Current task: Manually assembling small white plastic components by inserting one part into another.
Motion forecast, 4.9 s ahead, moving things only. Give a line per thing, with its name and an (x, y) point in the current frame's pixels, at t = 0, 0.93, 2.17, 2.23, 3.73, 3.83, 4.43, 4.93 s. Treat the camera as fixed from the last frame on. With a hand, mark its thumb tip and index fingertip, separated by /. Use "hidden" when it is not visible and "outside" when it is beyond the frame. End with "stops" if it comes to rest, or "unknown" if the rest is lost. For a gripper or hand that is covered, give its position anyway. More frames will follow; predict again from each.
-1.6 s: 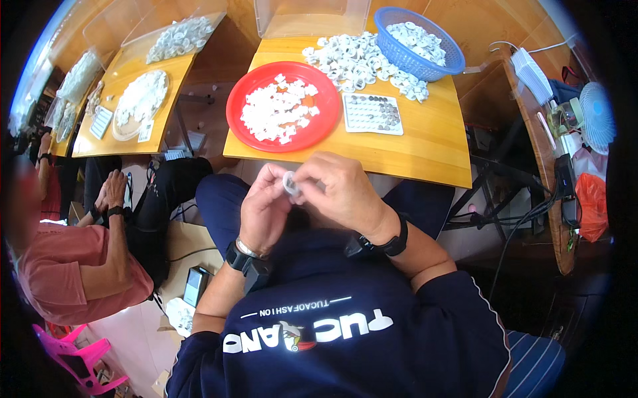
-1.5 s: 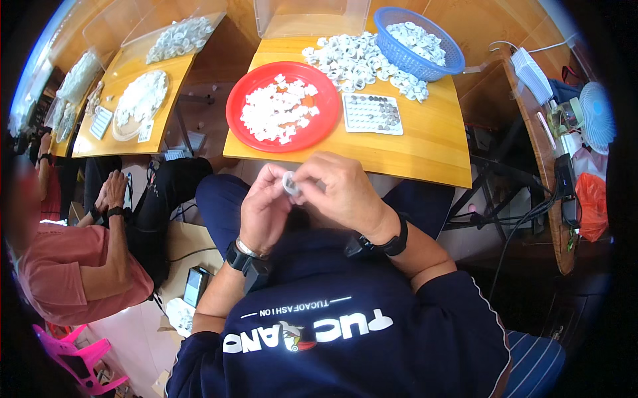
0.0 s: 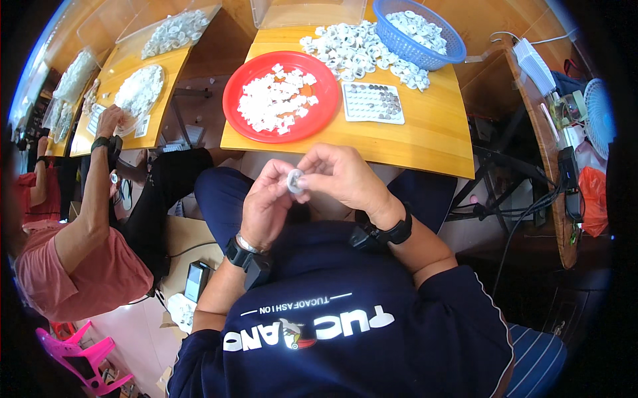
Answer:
round white plastic housing: (295, 181) (294, 176) (300, 174) (299, 175) hidden (274, 168) (274, 169) (271, 179)
small white plastic cover: hidden hidden hidden hidden hidden hidden (295, 101) (279, 158)
right hand: (300, 177)/(302, 173) (299, 174)/(300, 168) (297, 165)/(305, 168) (297, 166)/(304, 168) (306, 111)/(305, 108) (307, 112)/(306, 109) (301, 106)/(297, 103) (288, 156)/(275, 148)

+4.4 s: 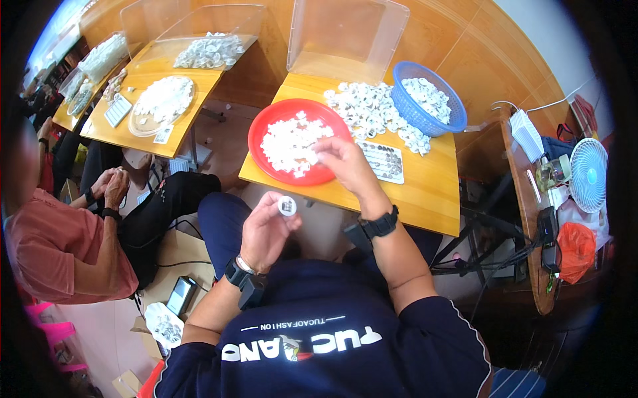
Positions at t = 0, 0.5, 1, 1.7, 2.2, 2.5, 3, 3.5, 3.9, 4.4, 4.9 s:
small white plastic cover: (314, 149) (296, 197) (295, 199) (297, 209) (288, 210) (289, 212) (291, 213) (292, 214) (292, 215) (298, 211) hidden
left hand: (274, 201)/(281, 200) (273, 209)/(286, 206) (264, 212)/(280, 208) (270, 208)/(283, 205) (271, 208)/(284, 204) (272, 207)/(284, 204) (276, 207)/(289, 205) (280, 207)/(290, 207) (281, 208)/(289, 204) (287, 207)/(295, 202) (286, 205)/(290, 199)
right hand: (319, 154)/(315, 151) (304, 197)/(294, 188) (303, 201)/(296, 193) (300, 206)/(295, 204) (302, 206)/(294, 203) (301, 209)/(295, 206) (302, 209)/(297, 205) (304, 212)/(300, 207) (302, 212)/(299, 209) (303, 212)/(308, 205) (300, 211)/(305, 204)

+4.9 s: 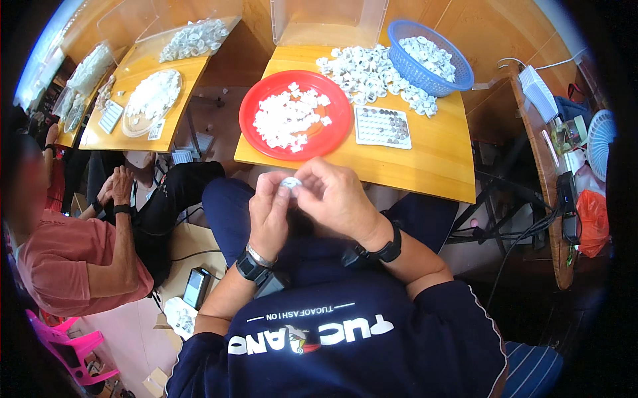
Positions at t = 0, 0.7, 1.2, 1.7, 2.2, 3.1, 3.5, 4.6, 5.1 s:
round white plastic housing: hidden hidden hidden hidden hidden hidden (368, 94) (318, 162) (312, 177)
left hand: (284, 185)/(288, 177) (290, 189)/(291, 179) (279, 189)/(281, 183) (275, 181)/(277, 178) (277, 183)/(283, 188) (288, 186)/(297, 185) (287, 185)/(296, 186) (303, 158)/(317, 152) (300, 173)/(312, 170)
right hand: (298, 189)/(303, 182) (302, 189)/(308, 183) (292, 189)/(294, 181) (288, 184)/(288, 171) (292, 192)/(290, 186) (372, 88)/(372, 85) (373, 93)/(373, 90) (329, 156)/(326, 159) (319, 173)/(321, 178)

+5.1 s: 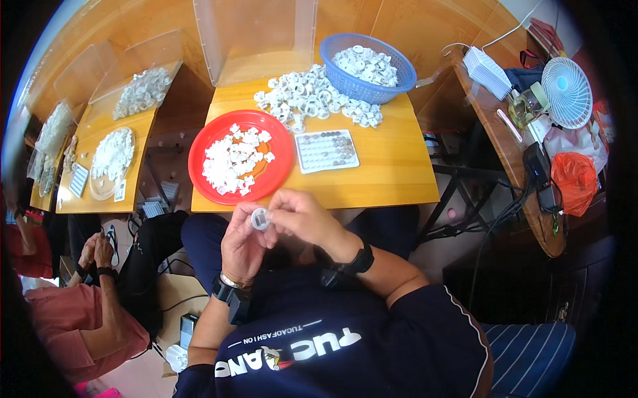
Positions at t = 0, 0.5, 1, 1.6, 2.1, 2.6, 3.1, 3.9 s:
round white plastic housing: (261, 218) (248, 221) (245, 224) (253, 225) (258, 225) (251, 224) (251, 224) (258, 221)
silver button cell battery: hidden hidden (321, 144) (253, 224) hidden hidden hidden hidden
left hand: (248, 217)/(261, 211) (234, 221)/(245, 215) (229, 223)/(243, 219) (241, 223)/(253, 217) (245, 221)/(256, 220) (236, 224)/(249, 220) (236, 223)/(248, 219) (245, 218)/(254, 216)
right hand: (267, 213)/(271, 217) (328, 153)/(329, 150) (322, 146)/(322, 146) (262, 222)/(263, 216) (263, 222)/(266, 217) (344, 149)/(344, 147) (337, 160)/(339, 158) (272, 220)/(270, 217)

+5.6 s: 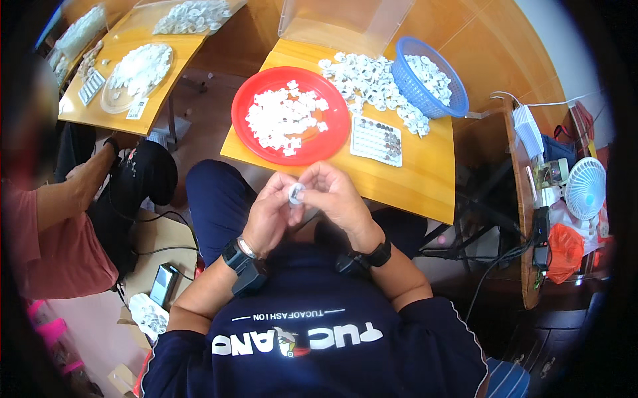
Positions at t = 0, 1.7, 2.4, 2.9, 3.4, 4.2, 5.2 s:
round white plastic housing: (296, 194) (279, 181) (277, 180) (289, 180) (298, 201) (293, 188) (299, 197)
small white plastic cover: hidden hidden hidden (307, 141) (310, 186) (307, 183) (300, 196)
left hand: (287, 183)/(295, 187) (270, 177)/(275, 180) (266, 174)/(272, 177) (275, 171)/(284, 174) (284, 188)/(299, 193) (279, 182)/(292, 184) (288, 189)/(296, 187)
right hand: (296, 189)/(301, 183) (300, 142)/(301, 137) (306, 133)/(309, 134) (312, 137)/(308, 133) (317, 188)/(309, 181) (313, 182)/(313, 179) (304, 196)/(310, 187)

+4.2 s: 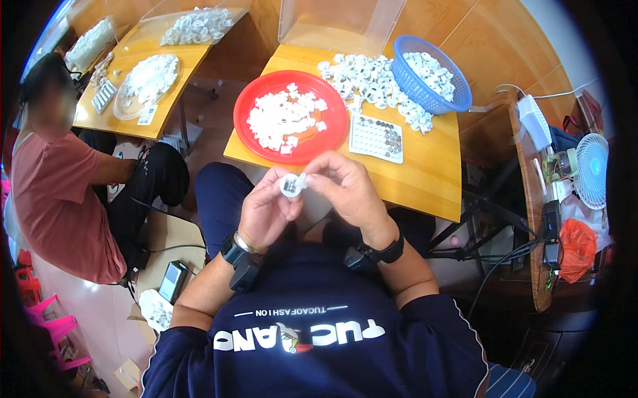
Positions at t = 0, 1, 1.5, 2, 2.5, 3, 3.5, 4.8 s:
round white plastic housing: (290, 185) (296, 194) (295, 195) (301, 188) (299, 184) (305, 182) (340, 145) hidden
small white plastic cover: (302, 180) (297, 193) (296, 194) hidden hidden hidden hidden hidden
left hand: (276, 180)/(289, 181) (285, 186)/(293, 184) (287, 186)/(296, 190) (296, 189)/(303, 185) (292, 187)/(298, 180) (297, 185)/(302, 179) (283, 171)/(293, 162) (228, 133)/(238, 128)
right hand: (308, 179)/(308, 176) (300, 192)/(306, 184) (300, 190)/(306, 182) (306, 187)/(311, 182) (302, 190)/(309, 184) (308, 185)/(312, 181) (340, 151)/(345, 141) (349, 84)/(350, 86)

